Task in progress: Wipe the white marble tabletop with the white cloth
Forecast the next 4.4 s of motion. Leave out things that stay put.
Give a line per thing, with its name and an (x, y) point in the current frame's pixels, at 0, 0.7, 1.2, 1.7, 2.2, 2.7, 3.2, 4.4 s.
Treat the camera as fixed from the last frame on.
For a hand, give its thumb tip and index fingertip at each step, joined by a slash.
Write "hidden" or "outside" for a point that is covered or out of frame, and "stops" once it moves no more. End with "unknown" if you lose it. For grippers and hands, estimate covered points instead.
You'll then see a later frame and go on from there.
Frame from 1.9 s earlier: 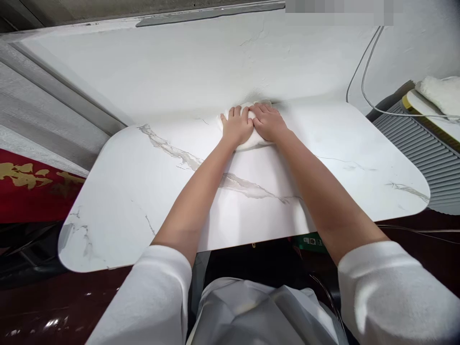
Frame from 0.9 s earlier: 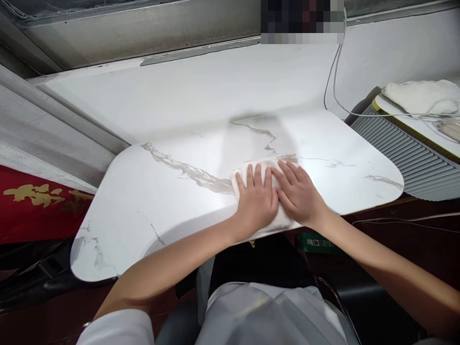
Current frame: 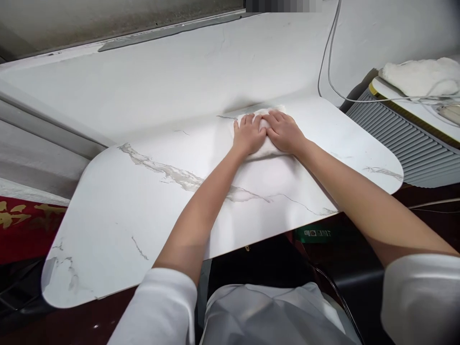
folded white cloth: (264, 133) (259, 120) (269, 132) (303, 188) (310, 181) (298, 132) (292, 114) (337, 159)
left hand: (262, 127)/(263, 117) (257, 111)/(256, 103) (269, 126)/(267, 115) (313, 182)/(304, 160) (316, 174)/(309, 153) (297, 125)/(297, 115) (293, 105)/(293, 98) (347, 153)/(336, 135)
right hand: (267, 127)/(260, 116) (261, 109)/(255, 103) (275, 126)/(267, 116) (316, 184)/(304, 159) (320, 174)/(309, 155) (305, 125)/(294, 116) (299, 106)/(290, 100) (348, 153)/(336, 136)

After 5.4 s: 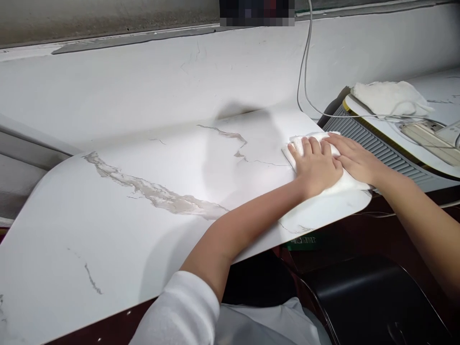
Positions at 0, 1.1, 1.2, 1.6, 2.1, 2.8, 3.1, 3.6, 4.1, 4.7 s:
folded white cloth: (325, 164) (286, 121) (286, 121) (288, 122) (296, 153) (292, 189) (272, 148) (258, 129) (258, 131) (265, 204)
left hand: (331, 156)/(322, 142) (287, 113)/(287, 105) (287, 112)/(287, 105) (289, 113)/(288, 106) (300, 148)/(296, 134) (298, 183)/(294, 162) (275, 142)/(274, 131) (261, 119)/(261, 111) (261, 123)/(260, 113) (275, 199)/(270, 174)
right hand: (333, 155)/(321, 141) (289, 108)/(285, 101) (289, 108)/(285, 101) (291, 111)/(287, 103) (304, 146)/(294, 129) (300, 178)/(294, 159) (277, 140)/(274, 128) (265, 117)/(260, 110) (263, 120)/(260, 112) (275, 195)/(268, 170)

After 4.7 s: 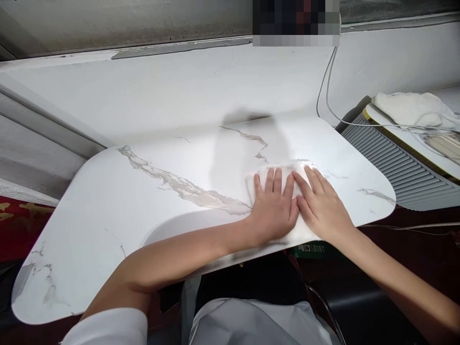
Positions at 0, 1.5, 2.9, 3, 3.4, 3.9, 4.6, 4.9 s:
folded white cloth: (285, 204) (253, 136) (257, 227) (257, 223) (232, 175) (223, 141) (224, 160) (221, 198)
left hand: (297, 199)/(291, 175) (255, 128)/(254, 119) (266, 223)/(261, 195) (263, 219)/(260, 192) (232, 167)/(233, 153) (220, 135)/(223, 125) (222, 155)/(222, 142) (223, 194)/(219, 174)
right hand: (296, 196)/(290, 171) (258, 127)/(254, 118) (267, 220)/(260, 188) (264, 215)/(256, 185) (238, 165)/(233, 151) (226, 133)/(223, 125) (226, 152)/(224, 140) (228, 190)/(223, 172)

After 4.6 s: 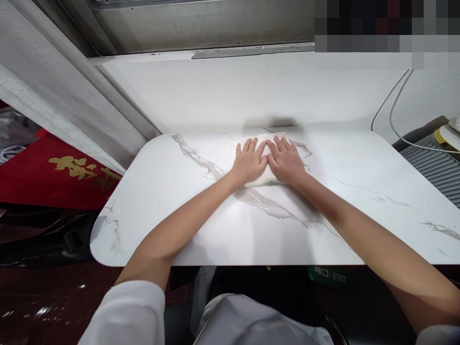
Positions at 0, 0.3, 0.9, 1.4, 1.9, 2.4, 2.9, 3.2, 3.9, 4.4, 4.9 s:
folded white cloth: (263, 161) (258, 197) (250, 236) (232, 164) (231, 144) (226, 162) (213, 228) (207, 232) (198, 147) (198, 145) (179, 190)
left hand: (264, 156)/(265, 143) (263, 193)/(260, 173) (255, 238)/(255, 207) (232, 160)/(234, 146) (231, 138)/(231, 128) (226, 159)/(226, 146) (214, 228)/(217, 200) (208, 231)/(212, 203) (197, 143)/(198, 133) (197, 141)/(198, 132) (180, 188)/(183, 171)
right hand: (269, 154)/(266, 142) (267, 191)/(263, 172) (263, 231)/(252, 201) (237, 158)/(235, 145) (237, 136)/(233, 128) (230, 156)/(227, 143) (218, 231)/(215, 200) (212, 235)/(208, 203) (200, 144)/(198, 132) (200, 142)/(199, 131) (181, 192)/(183, 170)

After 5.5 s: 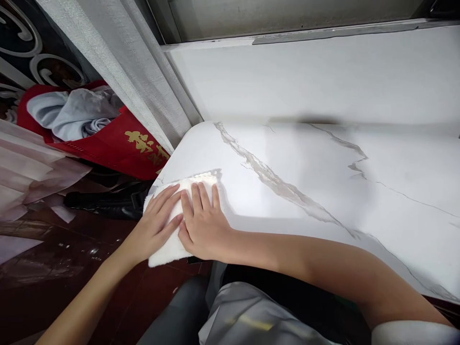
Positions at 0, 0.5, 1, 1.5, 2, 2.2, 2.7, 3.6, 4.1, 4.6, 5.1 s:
folded white cloth: (181, 217) (191, 166) (208, 138) (219, 133) (227, 151) (230, 178) (238, 212) (261, 135) (276, 173) (299, 228) (306, 152)
left hand: (179, 215)/(187, 190) (194, 161)/(197, 148) (211, 132)/(212, 125) (219, 126)/(220, 119) (227, 147)/(228, 135) (231, 173)/(230, 156) (240, 206)/(240, 185) (263, 128)/(263, 119) (278, 168)/(276, 152) (310, 223)/(308, 196) (307, 142)/(310, 135)
right hand: (178, 224)/(182, 194) (195, 165)/(195, 148) (212, 136)/(210, 125) (221, 127)/(219, 117) (230, 151)/(230, 137) (234, 178)/(232, 159) (242, 212)/(239, 188) (269, 124)/(263, 119) (283, 164)/(279, 150) (312, 218)/(302, 192) (315, 142)/(308, 133)

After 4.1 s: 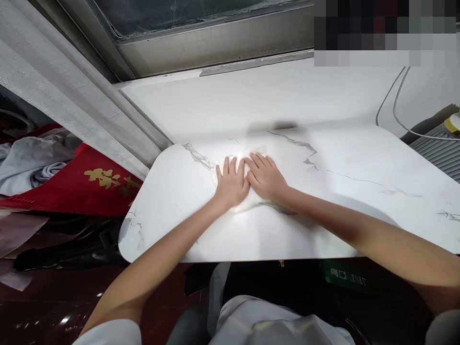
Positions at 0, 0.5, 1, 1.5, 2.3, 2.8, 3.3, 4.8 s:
folded white cloth: (247, 180) (272, 227) (269, 156) (272, 143) (300, 209) (309, 200) (302, 145) (360, 228)
left hand: (246, 176)/(243, 161) (280, 220)/(274, 195) (267, 147)/(270, 141) (269, 135)/(270, 128) (310, 199)/(303, 179) (317, 192)/(312, 174) (306, 138)/(307, 131) (375, 223)/(362, 194)
right hand: (250, 171)/(245, 159) (279, 215)/(269, 194) (274, 147)/(267, 140) (276, 135)/(269, 129) (314, 199)/(304, 179) (321, 191)/(314, 173) (311, 138)/(305, 130) (376, 221)/(365, 192)

